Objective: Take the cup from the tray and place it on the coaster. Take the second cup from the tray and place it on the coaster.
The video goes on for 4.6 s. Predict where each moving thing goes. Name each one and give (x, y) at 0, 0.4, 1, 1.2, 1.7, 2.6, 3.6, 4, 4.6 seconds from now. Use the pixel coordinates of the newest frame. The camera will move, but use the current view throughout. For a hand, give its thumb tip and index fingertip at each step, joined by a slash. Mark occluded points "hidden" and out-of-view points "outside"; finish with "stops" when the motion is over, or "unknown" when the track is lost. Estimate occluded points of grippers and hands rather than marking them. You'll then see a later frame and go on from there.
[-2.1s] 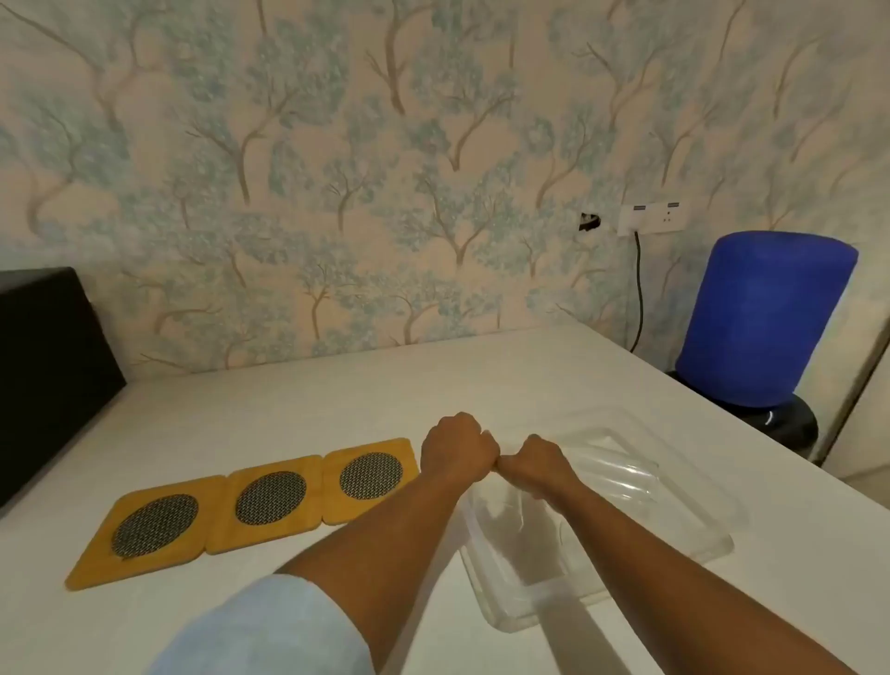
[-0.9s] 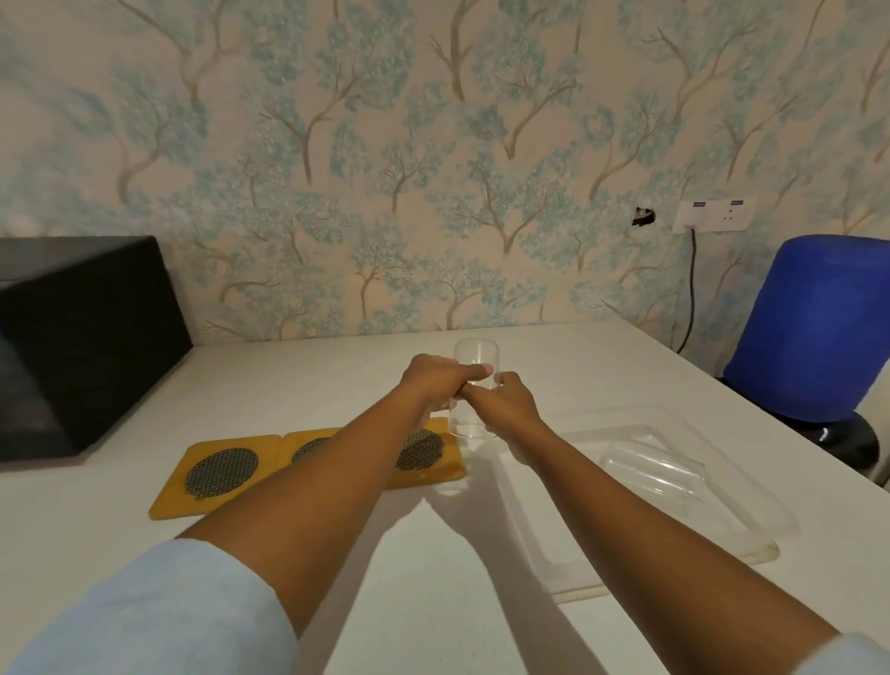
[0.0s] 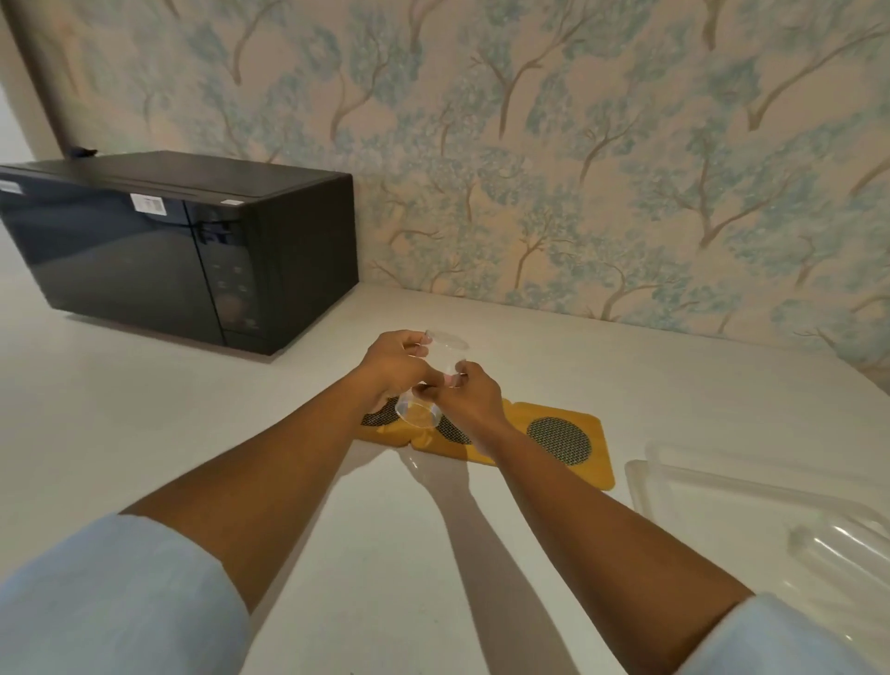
clear drinking glass: (430, 379) (389, 376) (376, 376) stops
clear drinking glass: (839, 565) (839, 565) (839, 565) (839, 565) (839, 565) (839, 565) (768, 580) (731, 487) (601, 417)
left hand: (450, 383)/(431, 342) (404, 385)/(385, 342) (382, 382)/(360, 341) (386, 379)/(353, 336) (434, 315)/(399, 283) (717, 466)/(711, 450) (846, 651)/(793, 575) (819, 522)/(760, 457) (660, 404)/(627, 381)
right hand: (415, 388)/(452, 371) (374, 390)/(409, 368) (377, 379)/(392, 369) (377, 383)/(394, 370) (448, 360)/(472, 349) (753, 492)/(756, 485) (867, 660)/(804, 572) (768, 549)/(792, 486) (611, 419)/(625, 397)

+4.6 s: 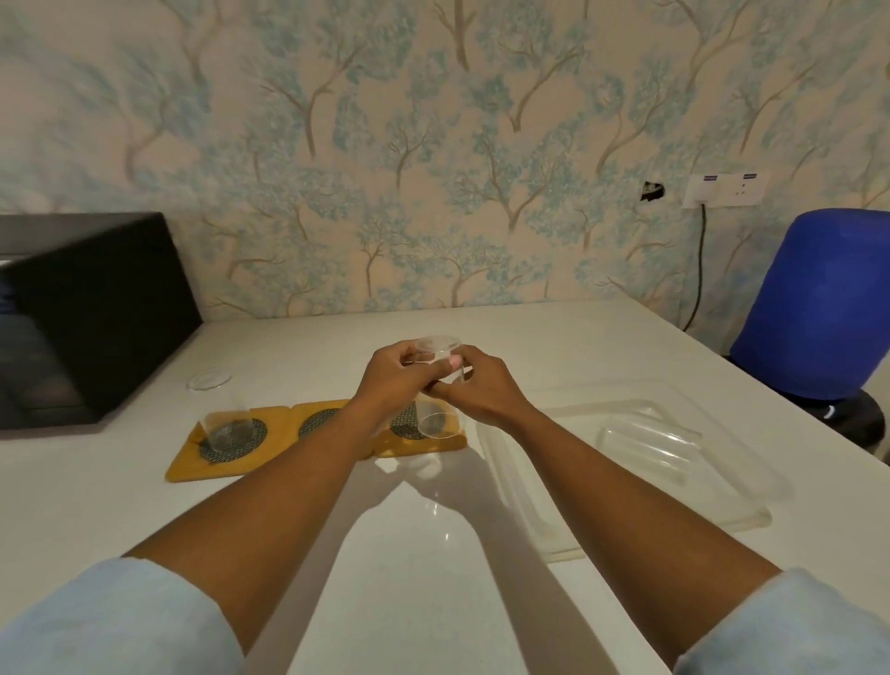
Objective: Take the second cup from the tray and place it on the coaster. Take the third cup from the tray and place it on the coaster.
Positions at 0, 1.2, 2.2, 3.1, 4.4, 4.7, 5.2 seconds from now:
clear drinking glass: (437, 387) (332, 404) hidden (323, 402) stops
clear drinking glass: (649, 444) (649, 444) (649, 444) hidden (553, 375) (488, 369) (425, 372)
left hand: (457, 359)/(439, 350) (343, 386)/(321, 367) (363, 347)/(345, 322) (584, 414)/(561, 390) (562, 354)/(538, 361) (499, 349)/(476, 349) (439, 360)/(409, 346)
right hand: (424, 383)/(439, 363) (328, 413)/(342, 387) (400, 381)/(426, 359) (610, 422)/(630, 391) (536, 389)/(573, 353) (472, 385)/(509, 345) (413, 389)/(436, 362)

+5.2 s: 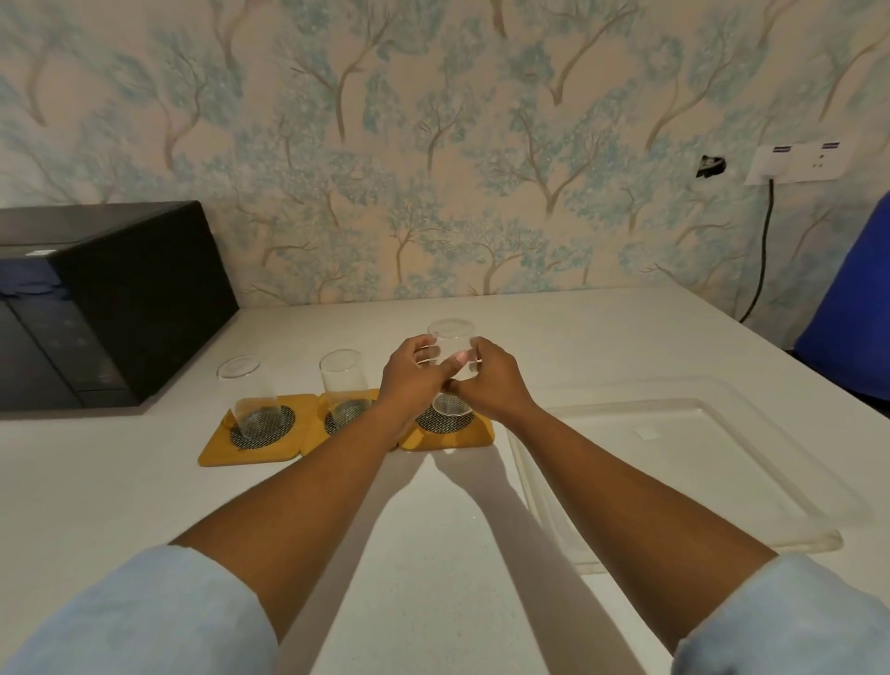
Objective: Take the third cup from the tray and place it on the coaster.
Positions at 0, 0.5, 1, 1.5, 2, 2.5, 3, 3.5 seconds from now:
clear drinking glass: (451, 366) (441, 375) (438, 382) stops
left hand: (465, 353)/(435, 338) (454, 369)/(424, 352) (449, 382)/(421, 361) (437, 371)/(410, 356) (415, 409)/(402, 387) (400, 440)/(385, 408) (397, 428)/(384, 394) (373, 272)/(356, 237)
right hand: (438, 383)/(462, 356) (433, 390)/(460, 351) (431, 394)/(456, 361) (433, 380)/(460, 360) (436, 404)/(454, 374) (432, 441)/(441, 404) (435, 426)/(440, 389) (412, 264)/(423, 226)

